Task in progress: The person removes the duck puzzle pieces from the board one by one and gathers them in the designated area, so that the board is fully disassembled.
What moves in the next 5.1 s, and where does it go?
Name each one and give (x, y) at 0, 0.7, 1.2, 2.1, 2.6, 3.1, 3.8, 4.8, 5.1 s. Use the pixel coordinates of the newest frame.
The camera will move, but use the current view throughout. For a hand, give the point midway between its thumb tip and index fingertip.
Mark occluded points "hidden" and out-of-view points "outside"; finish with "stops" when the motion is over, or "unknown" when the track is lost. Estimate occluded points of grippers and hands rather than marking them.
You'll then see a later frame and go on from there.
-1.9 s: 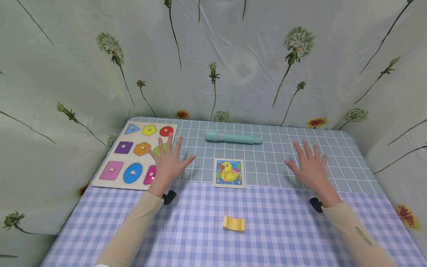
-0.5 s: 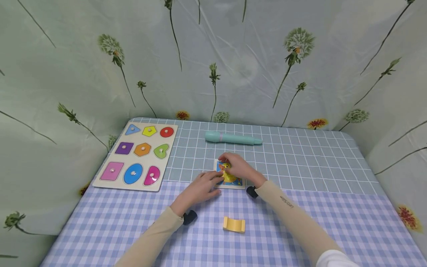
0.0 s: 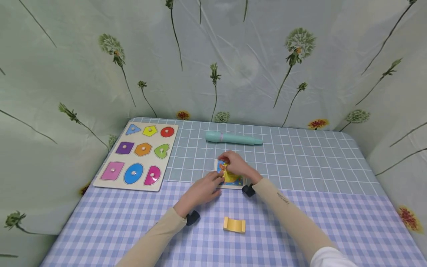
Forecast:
blue puzzle piece with orange duck beak: (222, 165) (228, 160) (252, 163) hidden hidden hidden (252, 165) stops
puzzle piece with yellow duck head: (229, 166) (229, 166) (229, 166) (229, 166) (230, 166) (229, 164) (246, 158) (261, 165) (262, 165)
left hand: (221, 186) (223, 186) (225, 186) (229, 187) (229, 186) (229, 186) (229, 186) (233, 185) (233, 185)
right hand: (222, 164) (226, 159) (251, 162) (233, 161) (227, 167) (227, 163) (244, 155) (261, 162) (245, 163)

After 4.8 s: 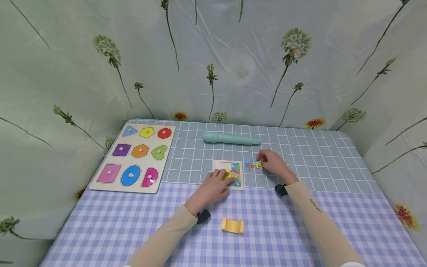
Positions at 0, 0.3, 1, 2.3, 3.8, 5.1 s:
blue and pink corner puzzle piece: (236, 166) (236, 166) (236, 167) (273, 162) (269, 166) (269, 166)
pink and yellow duck tail puzzle piece: (236, 174) (236, 174) (236, 174) (236, 174) (237, 173) (256, 170)
right hand: (259, 162) (243, 163) (234, 169) (272, 159) (237, 171) (256, 167)

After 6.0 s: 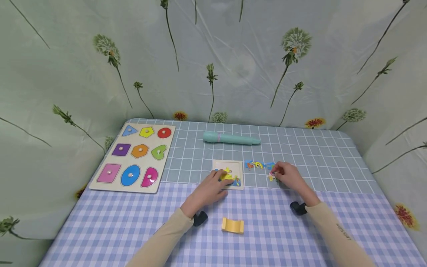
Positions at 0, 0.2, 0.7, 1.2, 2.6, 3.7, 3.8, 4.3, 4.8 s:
yellow duck body puzzle piece: (228, 173) (228, 173) (228, 173) (226, 173) (263, 174) hidden hidden (262, 175) (262, 175)
left hand: (229, 187) (229, 187) (222, 188) (222, 189) (222, 188) (216, 188) stops
right hand: (273, 175) (274, 175) (251, 169) (227, 171) (263, 169) (237, 172) (230, 172) (221, 172) (219, 171)

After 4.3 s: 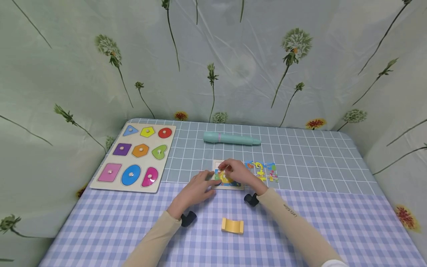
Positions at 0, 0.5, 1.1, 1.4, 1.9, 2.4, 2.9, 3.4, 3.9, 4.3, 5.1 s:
blue and yellow edge puzzle piece: (219, 173) (219, 172) (252, 175) stops
blue water corner puzzle piece: (236, 182) (236, 182) (236, 182) (236, 182) (236, 182) (236, 182) (236, 181) (259, 183) (276, 187) stops
left hand: (217, 188) (217, 187) (217, 188) (217, 187) (222, 187) (226, 190) (226, 191) (226, 191) (227, 190) (224, 189) (217, 190)
right hand: (221, 172) (219, 171) (250, 172) (250, 172) (249, 173) (235, 180) (235, 181) (260, 179) (276, 185) (276, 186) (228, 182)

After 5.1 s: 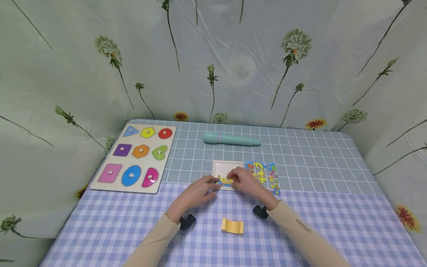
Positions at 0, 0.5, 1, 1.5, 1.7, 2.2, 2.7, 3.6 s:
duck belly and water puzzle piece: (227, 182) (227, 182) (256, 181) (261, 186) stops
blue and green corner puzzle piece: (219, 181) (219, 181) (219, 181) (219, 181) (219, 181) (219, 181) (219, 180) (250, 185)
right hand: (229, 182) (227, 181) (256, 179) (262, 185) (262, 186) (229, 180) (219, 179) (250, 181)

